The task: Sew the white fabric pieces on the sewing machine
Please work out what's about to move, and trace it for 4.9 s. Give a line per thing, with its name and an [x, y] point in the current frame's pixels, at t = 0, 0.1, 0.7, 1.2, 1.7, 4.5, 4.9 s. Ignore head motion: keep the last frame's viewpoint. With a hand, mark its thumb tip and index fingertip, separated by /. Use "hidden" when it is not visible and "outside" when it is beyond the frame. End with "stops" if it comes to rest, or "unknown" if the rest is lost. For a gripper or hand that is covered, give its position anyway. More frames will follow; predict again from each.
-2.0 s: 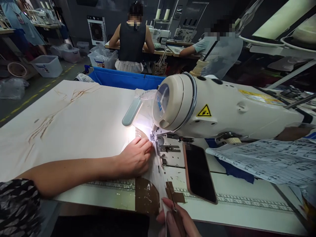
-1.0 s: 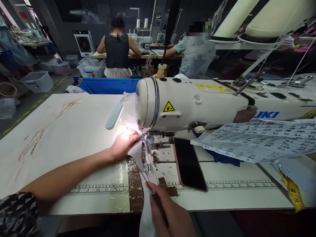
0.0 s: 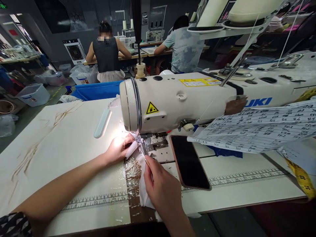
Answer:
white fabric piece: [142, 166] [141, 166] [142, 167] [142, 166] [142, 166] [148, 198] [146, 192]
metal tweezers: [145, 157] [145, 157] [145, 156] [145, 156] [145, 156] hidden [161, 183]
left hand: [137, 141]/[128, 149] [137, 141]/[128, 149] [136, 145]/[136, 146] [137, 143]/[134, 148] [138, 141]/[131, 148] [134, 155]/[140, 155] [133, 153]/[139, 153]

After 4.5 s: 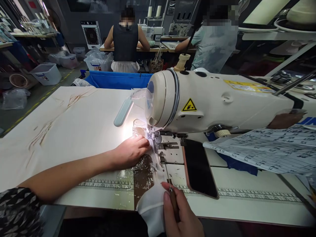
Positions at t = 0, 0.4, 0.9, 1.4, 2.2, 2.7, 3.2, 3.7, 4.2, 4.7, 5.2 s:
white fabric piece: [154, 192] [153, 187] [151, 178] [149, 173] [138, 175] [147, 166] [145, 165] [145, 164] [145, 164] [145, 164] [146, 162]
metal tweezers: hidden [169, 181] [164, 170] [161, 165] [141, 181] [159, 159] [157, 156] [157, 156] [157, 156] [156, 156] [157, 152]
left hand: [145, 150]/[150, 151] [144, 148]/[149, 148] [141, 147]/[149, 145] [143, 147]/[148, 145] [147, 143]/[147, 144] [148, 139]/[147, 142] stops

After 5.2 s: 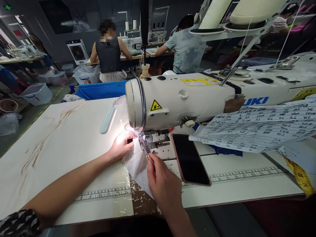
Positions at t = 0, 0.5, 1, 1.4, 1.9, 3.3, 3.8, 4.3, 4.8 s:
white fabric piece: [139, 163] [139, 164] [138, 164] [140, 171] [145, 182] [146, 175] [144, 167] [140, 162] [143, 161]
metal tweezers: [147, 152] [148, 153] [148, 154] [150, 163] [161, 186] [154, 175] [150, 169] [146, 167] [166, 172]
right hand: [154, 160]/[150, 155] [153, 160]/[150, 154] [154, 160]/[150, 155] [155, 171]/[152, 162] [167, 200]/[161, 186] [161, 183]/[155, 174] [157, 175]/[151, 167] [151, 173]/[146, 167] [163, 177]/[161, 170]

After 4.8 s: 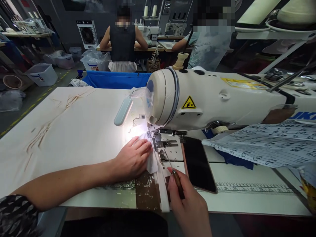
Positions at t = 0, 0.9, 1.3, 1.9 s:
white fabric piece: [151, 159] [149, 151] hidden hidden
metal tweezers: [174, 173] [177, 176] [166, 171] [153, 168]
left hand: [148, 160]/[152, 150] [151, 160]/[151, 152] [149, 153]/[147, 151] [147, 152]/[146, 151]
right hand: [172, 178]/[168, 170] [172, 179]/[169, 171] [165, 176]/[161, 165] [151, 164]/[149, 156]

